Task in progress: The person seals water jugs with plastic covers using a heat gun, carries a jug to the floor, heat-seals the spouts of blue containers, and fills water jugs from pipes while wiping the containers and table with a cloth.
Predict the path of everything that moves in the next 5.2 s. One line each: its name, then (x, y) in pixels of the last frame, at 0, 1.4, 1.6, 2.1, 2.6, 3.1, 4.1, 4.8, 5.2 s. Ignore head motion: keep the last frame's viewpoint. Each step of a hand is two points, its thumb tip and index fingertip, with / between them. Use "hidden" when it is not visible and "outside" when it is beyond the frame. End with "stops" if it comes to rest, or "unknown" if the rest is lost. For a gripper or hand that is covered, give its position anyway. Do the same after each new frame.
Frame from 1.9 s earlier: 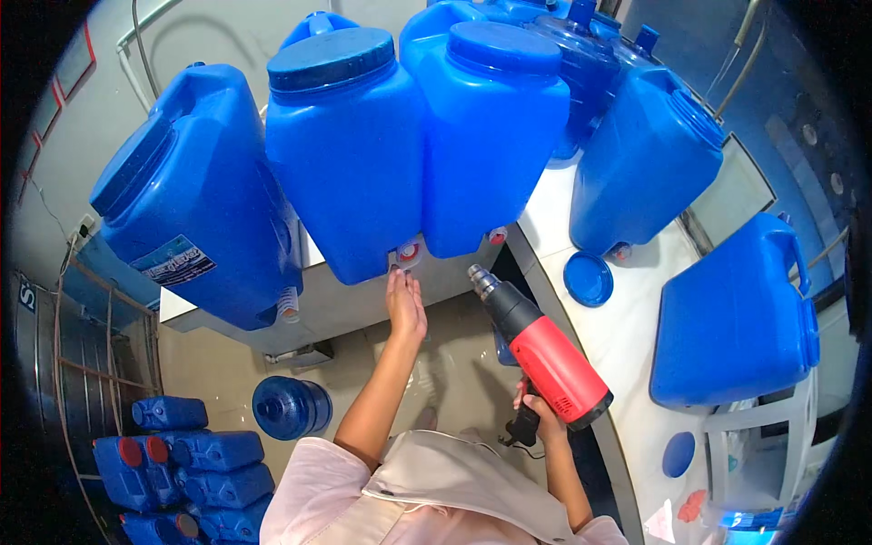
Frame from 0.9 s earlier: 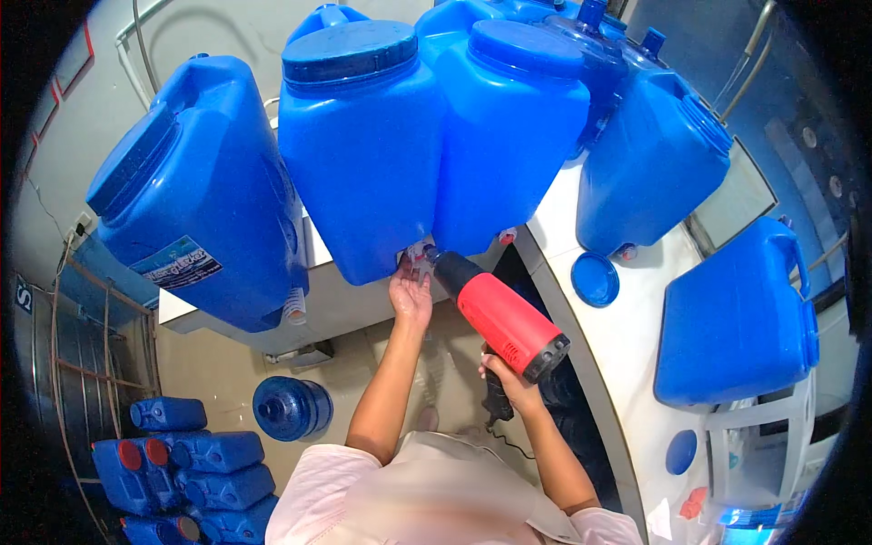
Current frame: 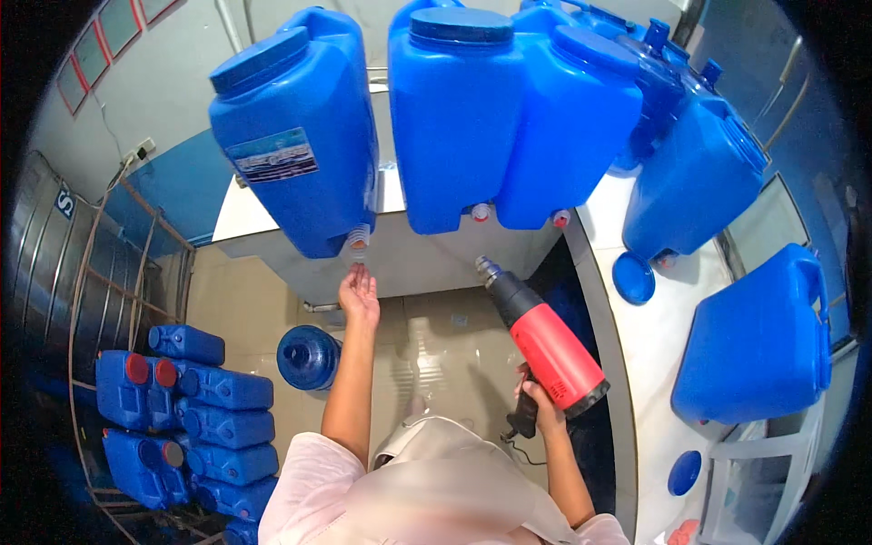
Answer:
red and black heat gun: (548, 349) (421, 321) (419, 321) (577, 454) hidden (812, 448) hidden hidden hidden
dark blue jug lid: (684, 473) (684, 473) (684, 473) (684, 473) (684, 473) (684, 473) (682, 435) (681, 463) (679, 459)
left hand: (352, 273)/(357, 263) (346, 259)/(356, 249) (337, 282)/(347, 273) (391, 336)/(398, 334) (588, 365)/(593, 360) (637, 392)/(642, 386) (649, 407)/(648, 389) (657, 373)/(659, 358) (664, 371)/(665, 371)
right hand: (522, 383)/(521, 369) (405, 358)/(408, 352) (399, 360)/(402, 353) (535, 481)/(547, 469) unknown

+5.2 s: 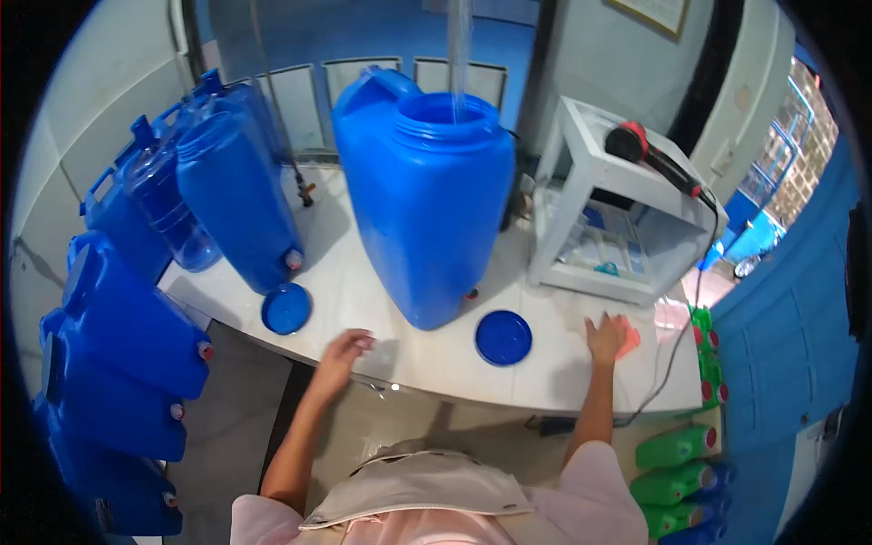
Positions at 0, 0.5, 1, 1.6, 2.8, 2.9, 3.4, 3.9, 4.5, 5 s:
pink cloth: (625, 335) (466, 401) (414, 413) (348, 423) (342, 255) (338, 270) (244, 311) (242, 331) (354, 299) (373, 312)
blue jug lid: (286, 308) (286, 308) (286, 308) (286, 308) (239, 326) (233, 338) (234, 414) (239, 417) (218, 299) (229, 292)
left hand: (363, 343)/(370, 336) (439, 392)/(455, 405) (347, 403)/(353, 406) (334, 414)/(341, 416) (235, 339)/(239, 345) (230, 350)/(235, 357) (233, 422)/(240, 430) (236, 426)/(241, 435) (229, 308)/(226, 309) (338, 324)/(338, 315)
right hand: (595, 320)/(610, 315) (464, 399)/(458, 389) (325, 417)/(335, 419) (353, 406)/(362, 395) (322, 250)/(321, 235) (318, 271)/(321, 256) (234, 309)/(235, 290) (247, 328)/(240, 334) (338, 269)/(334, 270) (357, 321)/(361, 297)

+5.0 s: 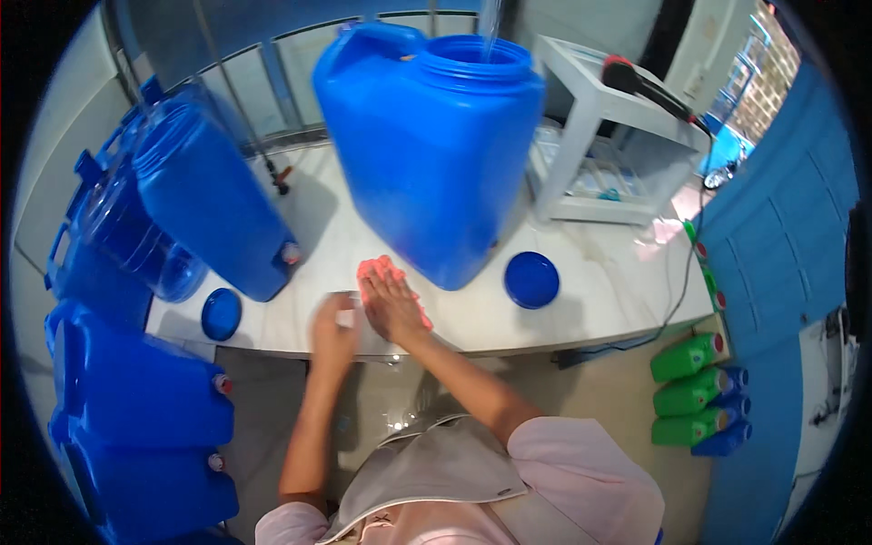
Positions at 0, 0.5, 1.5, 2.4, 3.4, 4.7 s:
pink cloth: (388, 287) (489, 296) (510, 238) (649, 266) (656, 212) (548, 408)
dark blue jug lid: (531, 279) (576, 246) (497, 330) (598, 289) (572, 261) (541, 256)
left hand: (361, 311)/(358, 301) (570, 270)/(564, 266) (495, 352)/(487, 355) (596, 300)/(590, 305) (574, 286)/(571, 282) (547, 405)/(560, 401)
right hand: (371, 302)/(369, 275) (501, 311)/(496, 291) (510, 250)/(503, 230) (654, 260)/(656, 249) (646, 221)/(648, 208) (550, 403)/(551, 396)

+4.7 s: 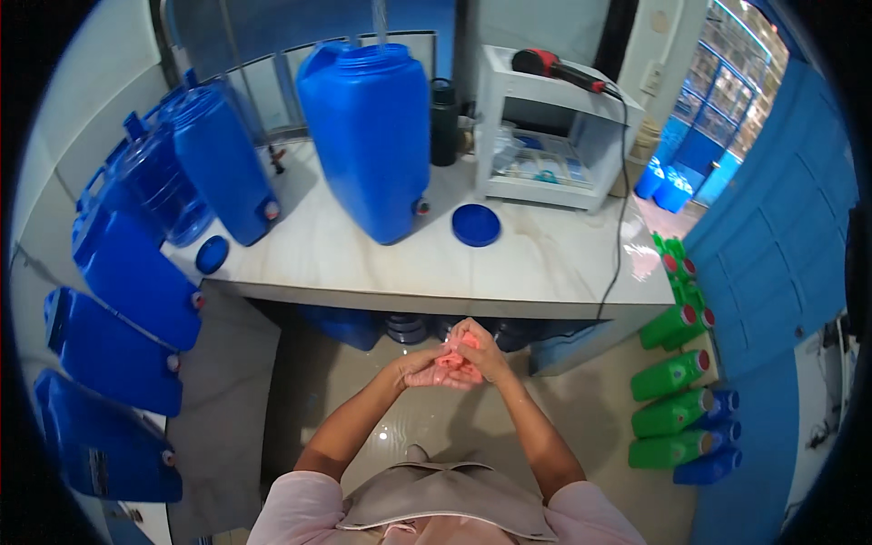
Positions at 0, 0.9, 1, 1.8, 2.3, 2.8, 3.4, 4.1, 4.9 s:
pink cloth: (456, 353) hidden hidden (469, 306) (544, 276) (473, 270) (406, 330) (417, 318) (564, 233)
left hand: (452, 347)/(476, 355) (348, 384)/(351, 392) (346, 384)/(347, 386) (444, 305)/(440, 314) (514, 277)/(507, 259) (433, 224)/(450, 243) (321, 318)/(323, 328) (407, 310)/(400, 275) (466, 245)/(468, 235)
right hand: (456, 345)/(458, 339) (314, 354)/(323, 366) (318, 358)/(326, 369) (497, 309)/(487, 300) (556, 239)/(554, 245) (559, 231)/(539, 242) (518, 304)/(512, 297) (440, 292)/(432, 290) (589, 213)/(569, 202)

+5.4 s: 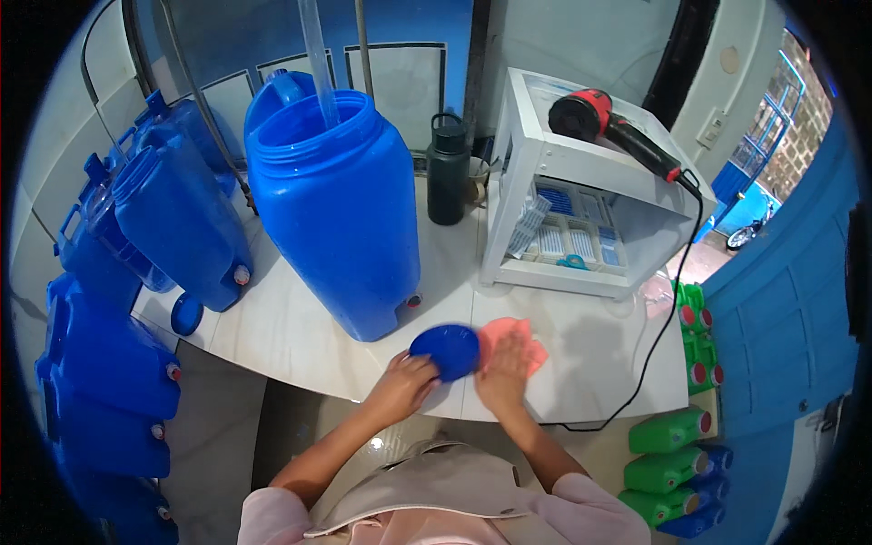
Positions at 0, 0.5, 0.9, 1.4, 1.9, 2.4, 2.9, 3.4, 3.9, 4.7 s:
pink cloth: (511, 347) (438, 229) (444, 223) (445, 242) (426, 211) (450, 335) (284, 307) (273, 405) (348, 425) (301, 415)
dark blue jug lid: (444, 352) (352, 399) (360, 393) (343, 392) (306, 400) (291, 379) (211, 450) (333, 395) (462, 358) (462, 358)
left hand: (433, 383)/(432, 373) (352, 431)/(344, 424) (358, 423)/(351, 417) (339, 424)/(332, 417) (312, 430)/(302, 427) (282, 416)/(274, 406) (218, 481)/(214, 477) (325, 436)/(321, 426) (347, 394)/(339, 371) (285, 424)/(288, 427)
right hand: (482, 358)/(508, 332) (403, 231)/(405, 212) (409, 220)/(418, 203) (417, 243)/(430, 223) (399, 218)/(405, 196) (422, 350)/(435, 321) (264, 328)/(269, 303) (276, 403)/(267, 385) (313, 416)/(310, 408) (240, 398)/(247, 398)

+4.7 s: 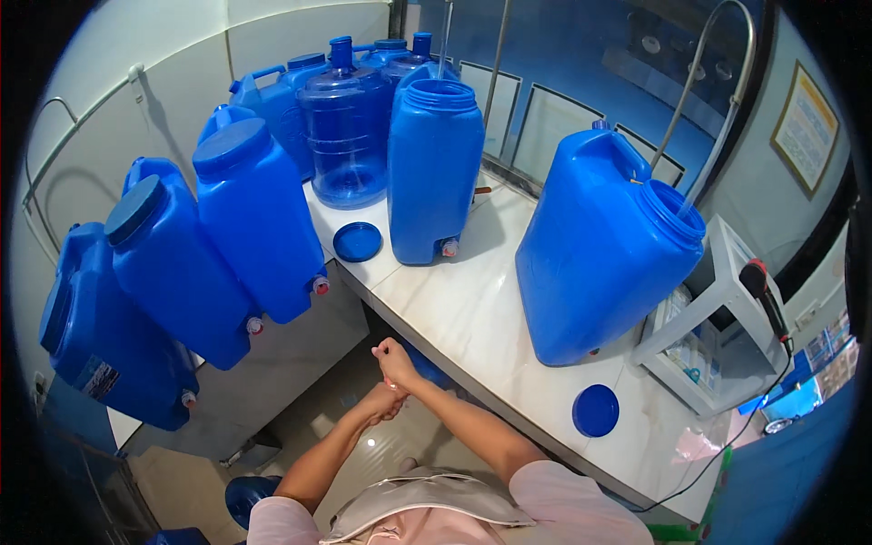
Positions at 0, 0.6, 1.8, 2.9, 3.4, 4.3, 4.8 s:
pink cloth: (443, 396) (411, 375) (416, 308) (607, 283) (646, 302) (610, 322) (541, 325)
left hand: (406, 395)/(408, 399) (397, 363)/(398, 358) (396, 303)/(418, 291) (624, 311)/(634, 288) (611, 351)/(635, 324) (578, 332)/(544, 283) (529, 351)/(516, 309)
right hand: (373, 349)/(379, 352) (419, 372)/(413, 365) (491, 218)/(486, 218) (616, 389)/(619, 362) (651, 315)/(658, 293) (609, 308)/(606, 294) (507, 334)/(519, 315)

